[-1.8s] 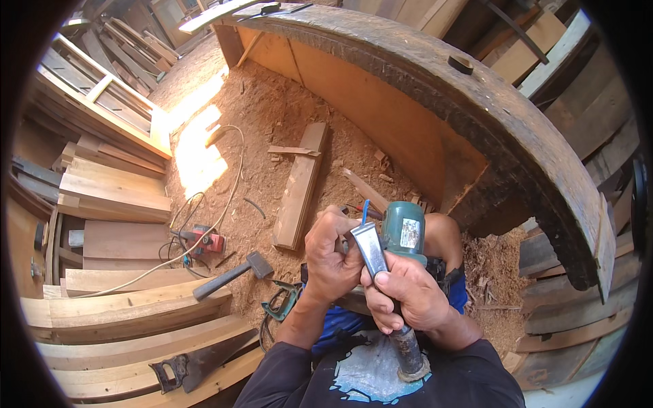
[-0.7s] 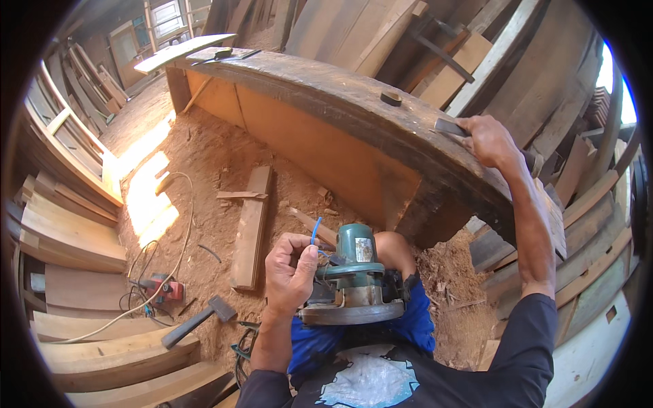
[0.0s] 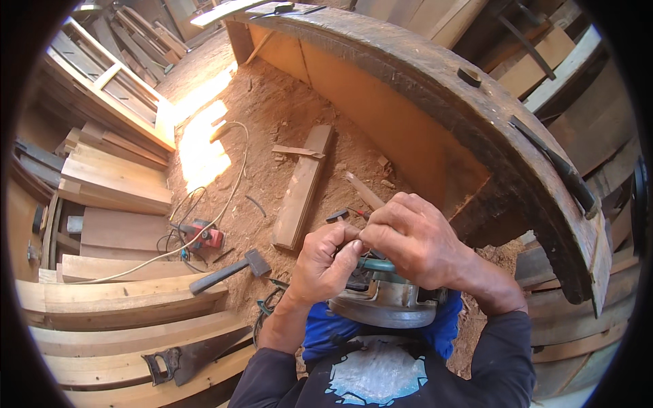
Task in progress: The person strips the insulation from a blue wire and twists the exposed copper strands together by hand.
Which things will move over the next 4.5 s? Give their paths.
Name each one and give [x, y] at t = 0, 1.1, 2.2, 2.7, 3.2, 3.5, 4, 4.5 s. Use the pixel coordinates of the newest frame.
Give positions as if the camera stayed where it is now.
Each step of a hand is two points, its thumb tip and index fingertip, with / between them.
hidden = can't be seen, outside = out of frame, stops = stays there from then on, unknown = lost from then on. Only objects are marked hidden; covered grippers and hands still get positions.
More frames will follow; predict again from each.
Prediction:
steel chisel with dark handle: [558, 165] [558, 165] [558, 165] [551, 152] [570, 156] [437, 280] [377, 309] [374, 308]
blue wire: [361, 241] [366, 233] [337, 214] [342, 215] [339, 217] [346, 223] [342, 231] [344, 230]
left hand: [357, 246]/[364, 245] [359, 239]/[359, 239] [336, 227]/[341, 231] [339, 229]/[342, 232] [339, 233]/[340, 231] [344, 237]/[343, 233] [340, 244]/[337, 240] [337, 248]/[336, 243]
right hand: [376, 251]/[367, 236] [378, 234]/[376, 224] [456, 199]/[446, 177] [554, 161]/[557, 146] [562, 166]/[560, 145] [439, 286]/[419, 240] [383, 312]/[357, 266] [378, 311]/[353, 268]

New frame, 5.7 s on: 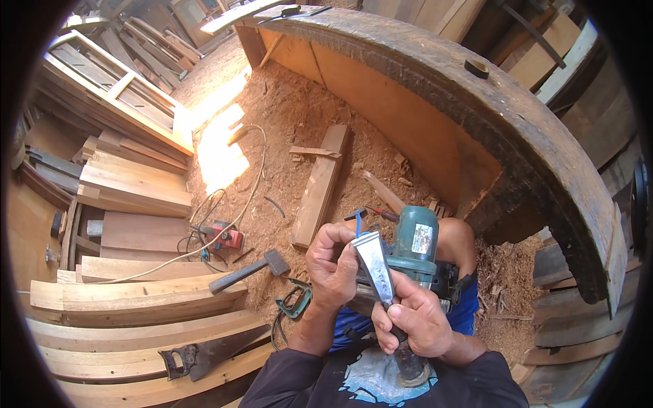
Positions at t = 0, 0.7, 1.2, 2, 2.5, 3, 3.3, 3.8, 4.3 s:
steel chisel with dark handle: [390, 306] [385, 307] [456, 280] [580, 158] stops
blue wire: [358, 225] [361, 228] [361, 226] [365, 217] [360, 244] [376, 256] [384, 262] [385, 239] [388, 228]
left hand: [350, 241]/[352, 238] [346, 247]/[357, 240] [354, 242]/[357, 239] [355, 232]/[360, 230] [353, 246]/[362, 249] [369, 257]/[367, 266] [373, 264]/[374, 275] [377, 240]/[376, 247] [376, 245]/[372, 245]
right hand: [393, 307]/[371, 268] [392, 306]/[361, 277] [467, 293]/[454, 229] [574, 159]/[573, 143] [379, 254]/[360, 238] [390, 250]/[387, 251] [396, 252]/[398, 262] [402, 239]/[393, 228] [386, 241]/[389, 234]

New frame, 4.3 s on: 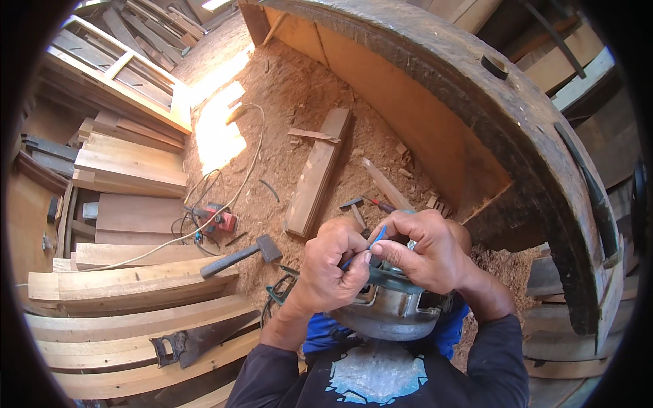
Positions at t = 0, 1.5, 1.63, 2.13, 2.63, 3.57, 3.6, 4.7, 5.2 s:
blue wire: [379, 238] [372, 242] [373, 242] [373, 242] [361, 228] [304, 245] [308, 243] [347, 234] [351, 249]
left hand: [364, 253]/[359, 253] [366, 249]/[364, 249] [366, 249]/[363, 250] [366, 248]/[363, 249] [345, 240]/[352, 242] [296, 256]/[300, 256] [296, 255]/[301, 254] [332, 240]/[335, 244] [345, 250]/[348, 252]
right hand: [374, 253]/[379, 244] [386, 244]/[385, 237] [386, 244]/[385, 237] [389, 244]/[386, 235] [496, 216]/[494, 184] [373, 260]/[353, 228] [372, 259]/[352, 223] [373, 251]/[357, 215] [361, 251]/[362, 243]

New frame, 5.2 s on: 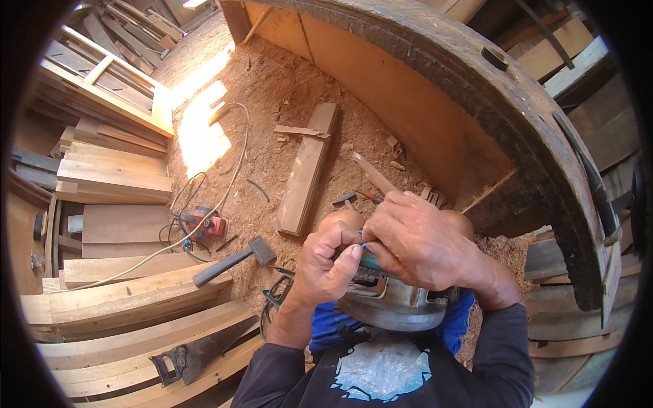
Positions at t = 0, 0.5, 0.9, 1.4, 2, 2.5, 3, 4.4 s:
steel chisel with dark handle: [592, 173] [592, 173] [592, 173] [588, 170] [428, 290] [368, 312] [357, 314] [365, 316]
blue wire: [363, 246] [371, 258] [373, 231] [368, 247] [348, 210] [335, 223] [328, 227] [334, 228]
left hand: [356, 247]/[358, 249] [365, 257]/[363, 267] [362, 241]/[361, 244] [353, 264]/[352, 265] [340, 228]/[341, 220] [328, 240]/[324, 234] [322, 248]/[319, 237] [328, 249]/[329, 244]
right hand: [376, 247]/[378, 238] [382, 253]/[384, 254] [566, 219]/[576, 190] [590, 177]/[594, 160] [450, 307]/[408, 269] [379, 335]/[348, 306] [364, 334]/[337, 307] [376, 336]/[341, 311]

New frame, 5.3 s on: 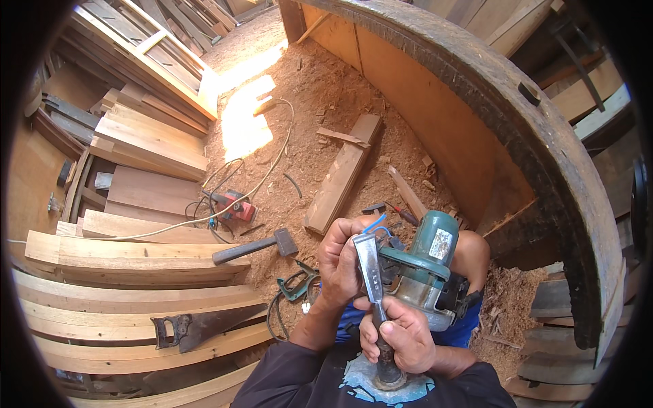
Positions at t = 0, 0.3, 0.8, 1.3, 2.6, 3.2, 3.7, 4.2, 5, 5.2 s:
steel chisel with dark handle: [379, 308] [381, 309] [408, 302] [427, 224] [406, 302] [405, 302] [408, 303] [419, 302] [403, 302] [405, 302]
blue wire: [373, 224] [372, 224] [359, 215] [403, 256] [390, 210] stops
left hand: [354, 238]/[364, 235] [352, 238]/[362, 236] [349, 233]/[357, 232] [394, 258]/[390, 259] [384, 224]/[382, 221] [383, 228]/[378, 224] [392, 232]/[389, 225] [380, 227]/[381, 228] [375, 229]/[380, 228] [380, 230]/[385, 229]
right hand: [388, 324]/[357, 301] [394, 323]/[359, 303] [415, 319]/[386, 299] [407, 243]/[408, 245] [408, 307]/[404, 254] [406, 306]/[400, 255] [411, 306]/[405, 255] [420, 307]/[413, 256] [405, 307]/[398, 256] [407, 305]/[399, 255]

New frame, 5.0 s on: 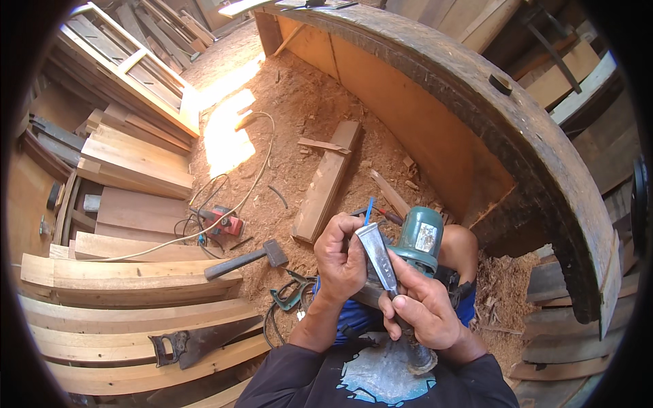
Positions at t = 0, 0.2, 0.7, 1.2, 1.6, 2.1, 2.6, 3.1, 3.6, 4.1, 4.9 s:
steel chisel with dark handle: [394, 297] [396, 296] [395, 297] [396, 298] [401, 297] [401, 295] [390, 300] [387, 301] [383, 302] [387, 304] [612, 200]
blue wire: [369, 212] [372, 210] [369, 215] [369, 215] [367, 219] [356, 212] [355, 205] [365, 215] [369, 217] [365, 219] [351, 207]
left hand: [360, 229]/[364, 228] [364, 229]/[369, 228] [357, 233]/[365, 227] [358, 231]/[365, 230] [356, 236]/[362, 238] [355, 226]/[359, 224] [347, 223]/[347, 217] [349, 233]/[354, 223] [354, 234]/[364, 232] [353, 237]/[361, 234] [344, 225]/[346, 223]

